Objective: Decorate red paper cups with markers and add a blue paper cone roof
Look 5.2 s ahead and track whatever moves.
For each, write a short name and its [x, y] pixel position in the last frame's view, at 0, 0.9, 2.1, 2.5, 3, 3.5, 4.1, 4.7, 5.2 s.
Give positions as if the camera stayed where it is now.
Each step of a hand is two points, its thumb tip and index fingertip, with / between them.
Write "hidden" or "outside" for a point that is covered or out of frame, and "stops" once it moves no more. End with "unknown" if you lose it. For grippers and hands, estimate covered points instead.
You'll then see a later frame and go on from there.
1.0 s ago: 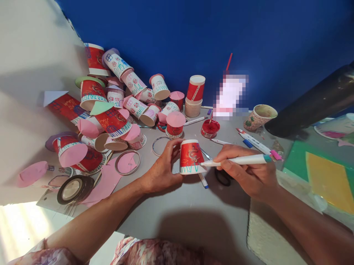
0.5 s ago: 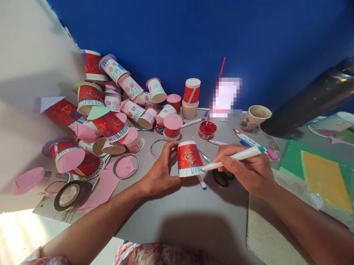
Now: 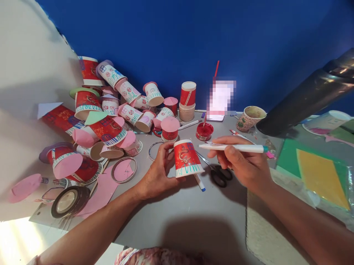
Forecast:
red paper cup with teal and blue drawings: [187, 158] [183, 161] [181, 161] [178, 159] [180, 161] [180, 160] [180, 160] [181, 165] [181, 166]
white marker with teal end: [233, 148] [218, 158] [236, 157] [222, 176] [222, 173] [228, 168] [228, 167] [224, 179] [222, 176]
left hand: [189, 179]/[178, 147] [190, 185]/[180, 148] [191, 182]/[179, 146] [190, 179]/[174, 145] [193, 181]/[174, 147] [192, 180]/[172, 147] [193, 180]/[172, 148] [193, 184]/[179, 148] [195, 187]/[180, 149]
right hand: [223, 148]/[212, 145] [208, 177]/[203, 146] [220, 159]/[222, 163] [209, 174]/[203, 174] [209, 172]/[204, 172] [211, 165]/[208, 169] [213, 164]/[210, 168] [207, 176]/[202, 178] [206, 173]/[201, 176]

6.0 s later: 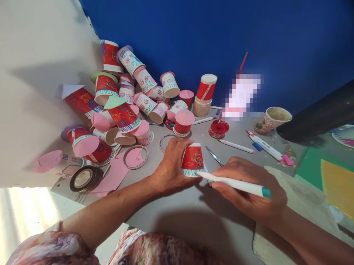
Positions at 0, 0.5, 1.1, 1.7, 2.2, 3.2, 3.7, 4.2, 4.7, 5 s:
red paper cup with teal and blue drawings: [193, 160] [192, 161] [193, 162] [189, 162] [192, 159] [196, 165] [195, 165] stops
white marker with teal end: [233, 183] [232, 178] [237, 173] [235, 160] [226, 181] [226, 191] [232, 179] [228, 182] [226, 192] [233, 176]
left hand: [201, 175]/[196, 145] [199, 173]/[195, 144] [202, 180]/[197, 142] [194, 181]/[193, 141] [197, 177]/[195, 141] [197, 178]/[200, 147] [201, 180]/[204, 150] [201, 182]/[202, 148] [198, 183]/[200, 142] [202, 187]/[202, 142]
right hand: [215, 179]/[211, 177] [214, 174]/[211, 173] [221, 167]/[217, 170] [220, 159]/[217, 159] [211, 179]/[205, 178] [209, 187]/[204, 186] [216, 174]/[209, 174] [213, 178]/[208, 177] [209, 188]/[203, 186] [216, 172]/[211, 170]

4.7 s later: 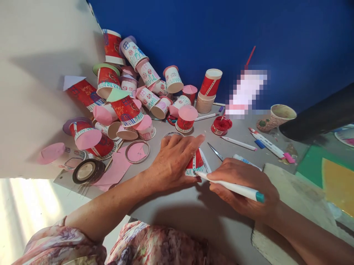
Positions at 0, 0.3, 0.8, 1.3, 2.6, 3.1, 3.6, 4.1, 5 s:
red paper cup with teal and blue drawings: [196, 162] [195, 162] [198, 164] [201, 154] [192, 146] [192, 149] [192, 150] [192, 151] [191, 154]
white marker with teal end: [229, 185] [236, 170] [212, 149] [220, 142] [239, 158] [234, 161] [232, 163] [236, 160] [231, 163]
left hand: [200, 177]/[203, 137] [204, 181]/[205, 137] [209, 186]/[210, 134] [196, 175]/[203, 130] [192, 160]/[198, 128] [189, 164]/[200, 130] [198, 167]/[199, 131] [198, 167]/[199, 133] [197, 169]/[199, 137]
right hand: [212, 181]/[206, 179] [219, 167]/[215, 164] [203, 180]/[204, 145] [209, 169]/[214, 135] [236, 156]/[233, 155] [230, 162]/[227, 160] [229, 165]/[225, 162] [231, 161]/[228, 159] [226, 164]/[224, 162]

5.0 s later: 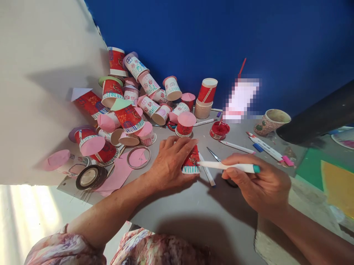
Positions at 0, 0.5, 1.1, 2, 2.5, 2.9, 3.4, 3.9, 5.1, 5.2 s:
red paper cup with teal and blue drawings: [191, 158] [192, 161] [195, 161] [199, 154] [200, 152] [200, 150] [202, 153] [200, 158] [199, 147] [199, 148]
white marker with teal end: [228, 166] [222, 173] [227, 160] [245, 156] [251, 149] [254, 135] [231, 134] [217, 138] [246, 152] [244, 153]
left hand: [197, 173]/[198, 142] [199, 175]/[200, 144] [193, 176]/[196, 141] [187, 169]/[198, 137] [189, 167]/[197, 137] [192, 171]/[196, 133] [200, 180]/[203, 138] [195, 174]/[203, 138] [196, 164]/[194, 132] [195, 164]/[195, 132]
right hand: [224, 167]/[222, 165] [218, 172]/[216, 170] [224, 159]/[222, 158] [250, 145]/[243, 154] [253, 144]/[245, 150] [264, 131]/[250, 131] [211, 183]/[222, 132] [202, 176]/[209, 141] [240, 149]/[232, 154] [240, 149]/[232, 155]

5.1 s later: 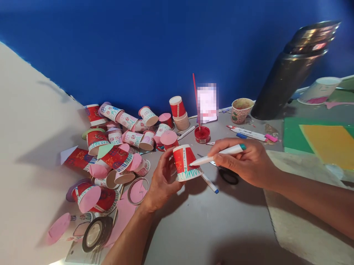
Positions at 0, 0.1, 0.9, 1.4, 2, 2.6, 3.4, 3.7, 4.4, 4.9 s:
red paper cup with teal and blue drawings: [185, 163] [186, 163] [186, 163] [186, 162] [184, 162] [175, 160] [177, 157] [181, 158] [191, 164] [192, 161]
white marker with teal end: [218, 155] [217, 157] [221, 148] [221, 153] [221, 151] [220, 148] [215, 143] [216, 147] [203, 148] [207, 145]
left hand: [188, 179]/[177, 150] [188, 180]/[177, 150] [187, 182]/[178, 150] [186, 180]/[176, 149] [186, 181]/[177, 149] [175, 176]/[175, 151] [158, 155]/[189, 166] [163, 156]/[193, 165] [195, 186]/[194, 166] [191, 178]/[182, 156]
right hand: [210, 155]/[210, 160] [210, 155]/[210, 161] [217, 142]/[213, 150] [218, 145]/[215, 154] [217, 142]/[215, 152] [219, 138]/[216, 148] [219, 130]/[213, 140] [215, 144]/[211, 145] [199, 186]/[194, 144] [200, 175]/[198, 142]

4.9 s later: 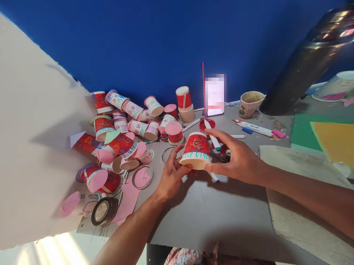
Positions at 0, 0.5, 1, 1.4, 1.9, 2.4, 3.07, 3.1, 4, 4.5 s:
red paper cup with teal and blue drawings: [196, 150] [196, 163] [185, 156] [185, 155] [186, 155] [185, 154] [190, 156] [190, 156] [187, 154] [186, 153]
white marker with teal end: [212, 135] [203, 144] [235, 138] [229, 154] [230, 155] [229, 149] [211, 138] [211, 138] [213, 142] [210, 141]
left hand: [194, 166]/[185, 146] [198, 183]/[193, 144] [184, 174]/[178, 140] [185, 174]/[178, 140] [185, 174]/[178, 140] [186, 173]/[176, 139] [186, 172]/[182, 141] [187, 171]/[182, 141] [193, 168]/[179, 141] [190, 165]/[178, 141]
right hand: [203, 164]/[203, 132] [204, 180]/[193, 146] [231, 140]/[218, 135] [222, 157]/[214, 157] [223, 157]/[216, 159] [222, 151]/[217, 152] [209, 146]/[205, 139] [209, 147]/[204, 140] [209, 152]/[210, 147] [209, 155]/[211, 149]

